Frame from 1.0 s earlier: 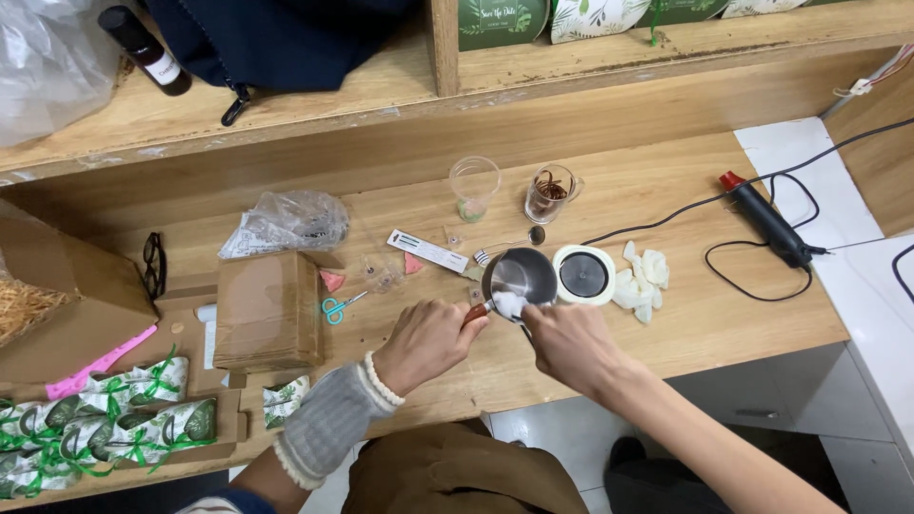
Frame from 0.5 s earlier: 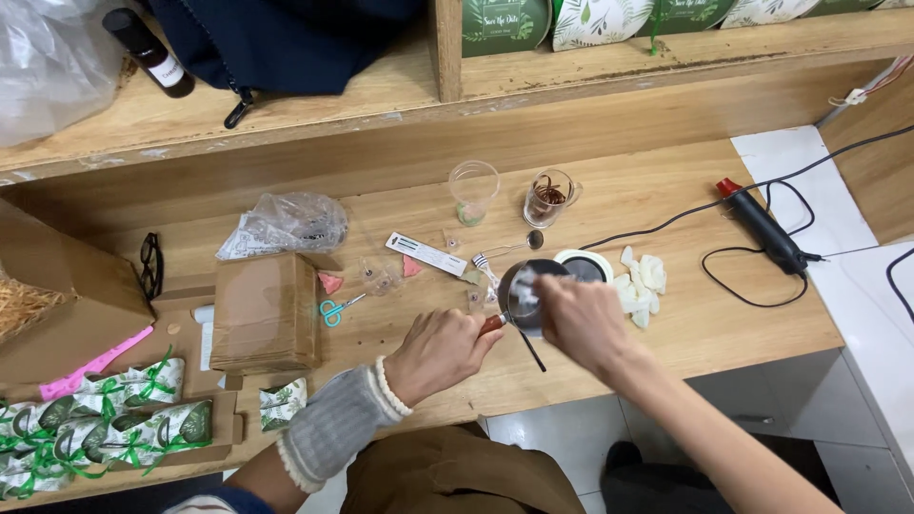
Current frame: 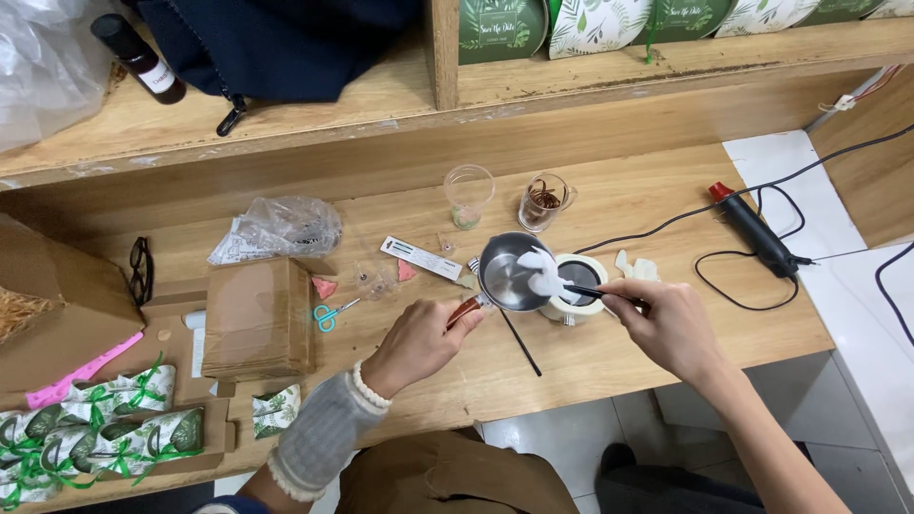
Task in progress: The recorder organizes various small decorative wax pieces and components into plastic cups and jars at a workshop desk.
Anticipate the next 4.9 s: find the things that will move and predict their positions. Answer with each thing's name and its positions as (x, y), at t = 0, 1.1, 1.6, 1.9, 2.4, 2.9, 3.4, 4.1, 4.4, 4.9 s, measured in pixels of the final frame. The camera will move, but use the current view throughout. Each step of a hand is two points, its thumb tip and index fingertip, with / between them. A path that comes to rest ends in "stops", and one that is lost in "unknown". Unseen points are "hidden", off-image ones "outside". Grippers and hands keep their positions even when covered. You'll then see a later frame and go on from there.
small metal pot with wooden handle: (516, 271) (511, 285) (515, 285) (515, 286) (509, 284) (514, 289) (519, 296) (521, 285) (524, 290) (509, 271)
crumpled white tissue: (544, 276) (498, 291) (505, 280) (503, 287) (512, 283) (519, 291) (521, 300) (512, 301) (514, 304) (510, 275)
black tweezers: (590, 293) (524, 313) (537, 283) (544, 285) (561, 284) (559, 298) (545, 311) (524, 310) (525, 315) (536, 272)
left hand: (480, 314)/(457, 332) (477, 327)/(458, 340) (476, 326)/(462, 332) (477, 325)/(460, 332) (473, 327)/(452, 335) (477, 328)/(459, 330) (483, 333)/(466, 335) (482, 326)/(463, 327) (484, 330)/(464, 334) (481, 322)/(459, 315)
right hand: (607, 300)/(601, 287) (549, 304)/(541, 297) (558, 293)/(555, 283) (563, 292)/(559, 283) (586, 295)/(583, 288) (587, 308)/(583, 292) (567, 322)/(558, 303) (556, 318)/(548, 302) (552, 319)/(550, 306) (556, 311)/(554, 293)

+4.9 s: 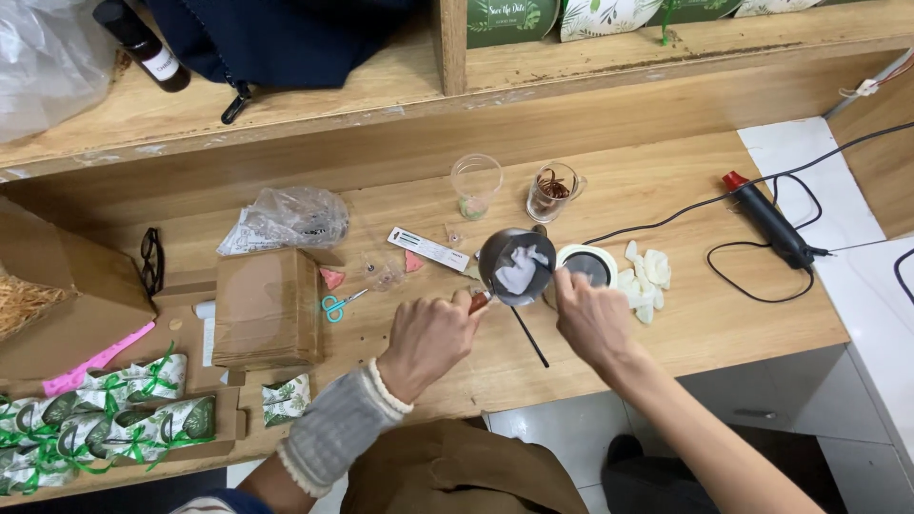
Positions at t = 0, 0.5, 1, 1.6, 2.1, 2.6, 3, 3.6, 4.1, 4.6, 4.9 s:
small metal pot with wooden handle: (517, 266) (523, 287) (517, 308) (543, 310) (573, 310) (570, 300) (559, 304) (559, 306) (548, 274) (525, 272) (506, 282)
crumpled white tissue: (518, 270) (515, 283) (512, 296) (540, 295) (565, 298) (552, 285) (549, 301) (545, 305) (580, 288) (518, 277) (500, 284)
black tweezers: (544, 267) (561, 291) (541, 282) (563, 286) (589, 297) (571, 301) (572, 297) (575, 292) (635, 301) (687, 298) (687, 301)
left hand: (489, 317)/(466, 309) (482, 330)/(473, 306) (481, 336)/(457, 336) (502, 334)/(476, 334) (533, 330)/(509, 328) (527, 321)/(506, 319) (520, 329)/(500, 328) (514, 326)/(496, 326) (505, 298)/(478, 309) (487, 299)/(457, 312) (463, 302)/(442, 331)
right hand: (564, 306)/(562, 289) (538, 304)/(535, 308) (569, 312)/(563, 289) (580, 313)/(578, 296) (601, 322)/(600, 313) (586, 326)/(583, 319) (581, 320)/(579, 308) (590, 314)/(587, 304) (632, 308)/(633, 304) (704, 314)/(694, 313) (691, 321)/(692, 312)

